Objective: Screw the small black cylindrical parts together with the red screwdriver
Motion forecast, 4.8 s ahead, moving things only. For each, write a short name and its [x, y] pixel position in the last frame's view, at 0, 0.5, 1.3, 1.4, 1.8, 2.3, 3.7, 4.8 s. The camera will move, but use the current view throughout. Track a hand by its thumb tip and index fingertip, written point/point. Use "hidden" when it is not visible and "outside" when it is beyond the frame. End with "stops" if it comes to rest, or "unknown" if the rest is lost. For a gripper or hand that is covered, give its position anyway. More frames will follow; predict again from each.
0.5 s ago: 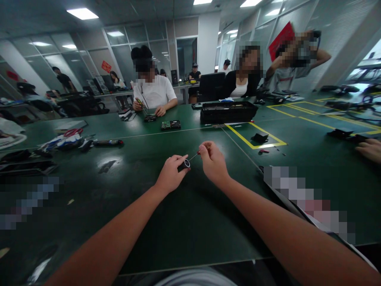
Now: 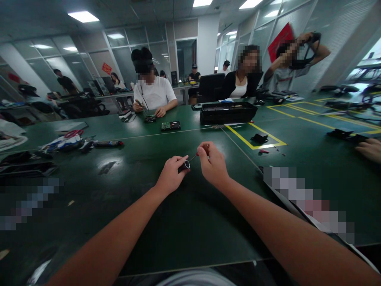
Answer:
right hand: [199, 148]/[198, 151] [196, 149]/[195, 151] [199, 146]/[198, 149] [199, 146]/[199, 149] [198, 145]/[200, 149] [196, 147]/[199, 153] [211, 141]/[207, 146] [200, 146]/[198, 149]

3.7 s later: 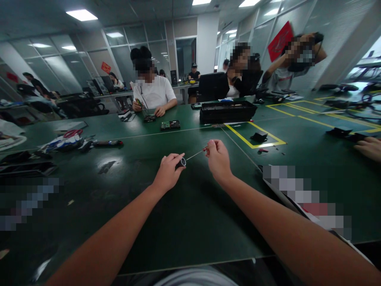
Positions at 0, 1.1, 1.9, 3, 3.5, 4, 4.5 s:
red screwdriver: [202, 151] [198, 153] [197, 153] [201, 149] [202, 148] [241, 168] [255, 174]
black cylindrical part with silver ring: [181, 163] [183, 165] [183, 165] [175, 158] [170, 159] [166, 159] [132, 166]
small silver insert: hidden hidden [186, 165] [195, 163] [194, 164] hidden hidden
left hand: [183, 166]/[185, 153] [185, 167]/[185, 152] [186, 168]/[186, 153] [183, 159]/[180, 155] [198, 168]/[197, 165] [174, 161]/[174, 160] [142, 158]/[142, 156]
right hand: [210, 140]/[206, 145] [200, 145]/[198, 148] [197, 147]/[196, 150] [205, 142]/[203, 144] [205, 142]/[203, 143] [227, 149]/[235, 155] [243, 154]/[249, 165]

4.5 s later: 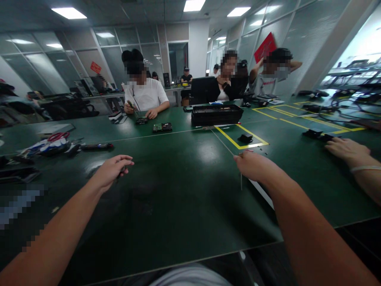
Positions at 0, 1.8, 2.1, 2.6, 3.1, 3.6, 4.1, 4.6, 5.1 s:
red screwdriver: [241, 173] [184, 163] [184, 162] [184, 162] [188, 157] [184, 154] [182, 153] [181, 156] [182, 157]
black cylindrical part with silver ring: hidden hidden hidden hidden [122, 163] [168, 167] stops
right hand: [230, 155]/[235, 165] [181, 152]/[183, 159] [182, 151]/[184, 159] [181, 151]/[184, 158] [186, 145]/[188, 154] [184, 145]/[184, 150] [182, 147]/[182, 150] [179, 150]/[183, 154] [184, 150]/[179, 149]

